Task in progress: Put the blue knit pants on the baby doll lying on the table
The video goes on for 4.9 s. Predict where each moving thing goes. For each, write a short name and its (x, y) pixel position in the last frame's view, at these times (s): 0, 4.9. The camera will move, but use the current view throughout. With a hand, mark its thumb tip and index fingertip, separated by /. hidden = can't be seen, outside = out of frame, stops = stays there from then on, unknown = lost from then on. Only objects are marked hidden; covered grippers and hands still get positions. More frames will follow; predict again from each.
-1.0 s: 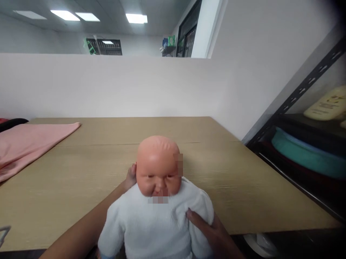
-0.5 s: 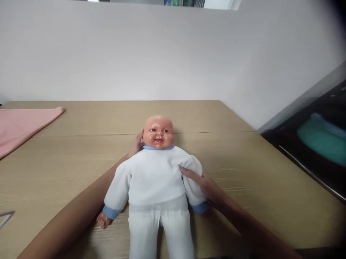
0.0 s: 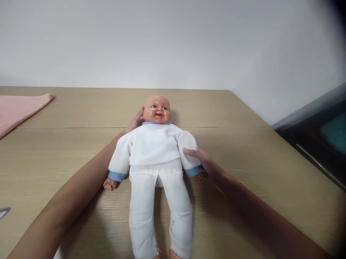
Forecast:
baby doll in white outfit: (156, 163) (156, 142)
left hand: (144, 106)/(158, 117) outside/(204, 239)

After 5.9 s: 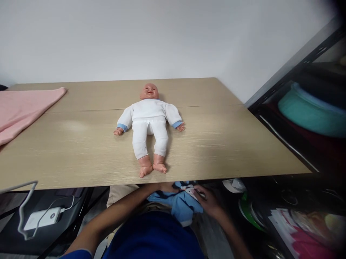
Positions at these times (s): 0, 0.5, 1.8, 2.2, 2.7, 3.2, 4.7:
blue knit pants: (180, 201) (167, 210) (145, 210) (147, 181) (156, 155) (146, 144) (154, 152)
right hand: (191, 189)/(190, 191) (169, 233)/(165, 217) (148, 248)/(133, 217) (154, 175)/(140, 171) (149, 160)/(147, 141) (138, 142)/(137, 132) (154, 148)/(150, 136)

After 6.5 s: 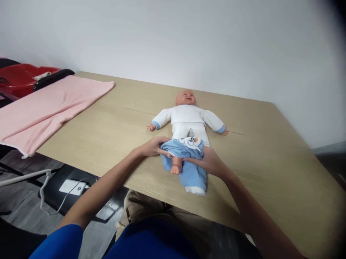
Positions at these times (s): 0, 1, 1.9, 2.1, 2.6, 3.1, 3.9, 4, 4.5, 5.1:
blue knit pants: (187, 159) (194, 172) (199, 171) (201, 172) (203, 168) (203, 177) (196, 165) (197, 165) (193, 160) (187, 159)
left hand: (174, 158)/(171, 150) (203, 160)/(200, 154) unknown
right hand: (184, 157)/(184, 146) (209, 167)/(205, 167) (214, 173)/(201, 167) (214, 188)/(202, 179) (214, 192)/(203, 173) (209, 180)/(212, 179) (205, 169)/(211, 164) (205, 169)/(212, 163) (206, 167)/(204, 160) (207, 151)/(204, 154)

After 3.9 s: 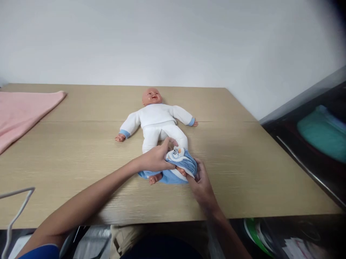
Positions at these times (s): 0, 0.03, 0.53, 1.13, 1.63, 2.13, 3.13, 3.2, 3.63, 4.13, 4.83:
baby doll in white outfit: (158, 123) (158, 123) (158, 123) (158, 123) (158, 123) (158, 123) (158, 123) (158, 123) (161, 127) (162, 129) (164, 136)
blue knit pants: (174, 166) (174, 166) (170, 162) (164, 164) (162, 151) (162, 149) (168, 148) (168, 148) (164, 140) (168, 144) (168, 152)
left hand: (175, 167)/(178, 148) (175, 167)/(178, 148) (176, 166)/(172, 160) (149, 166)/(144, 163) (142, 139)/(141, 142) (147, 129)/(146, 131) (149, 136)/(147, 137) (149, 135)/(147, 135) (147, 121)/(147, 125) (147, 127)/(147, 130) (149, 130)/(147, 132)
right hand: (183, 168)/(188, 159) (182, 168)/(188, 158) (183, 165)/(181, 157) (181, 149)/(179, 151) (173, 138)/(176, 138) (170, 136)/(177, 139) (179, 132)/(180, 131) (180, 130)/(181, 129) (176, 121)/(176, 123) (183, 130)/(180, 131) (182, 132)/(181, 132)

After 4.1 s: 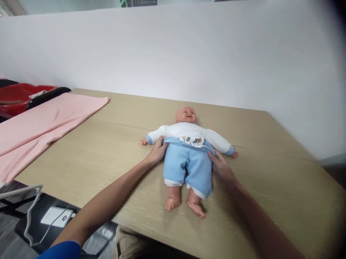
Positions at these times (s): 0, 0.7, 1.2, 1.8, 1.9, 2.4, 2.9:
baby doll in white outfit: (188, 146) (190, 154) (189, 155) (193, 153) stops
blue knit pants: (188, 162) (188, 170) (189, 168) (189, 171) stops
left hand: (170, 140)/(169, 142) (172, 143)/(169, 145) (177, 139)/(173, 140) (170, 140)/(169, 143) (170, 142)/(169, 145) (171, 139)/(168, 146) (169, 139)/(167, 145)

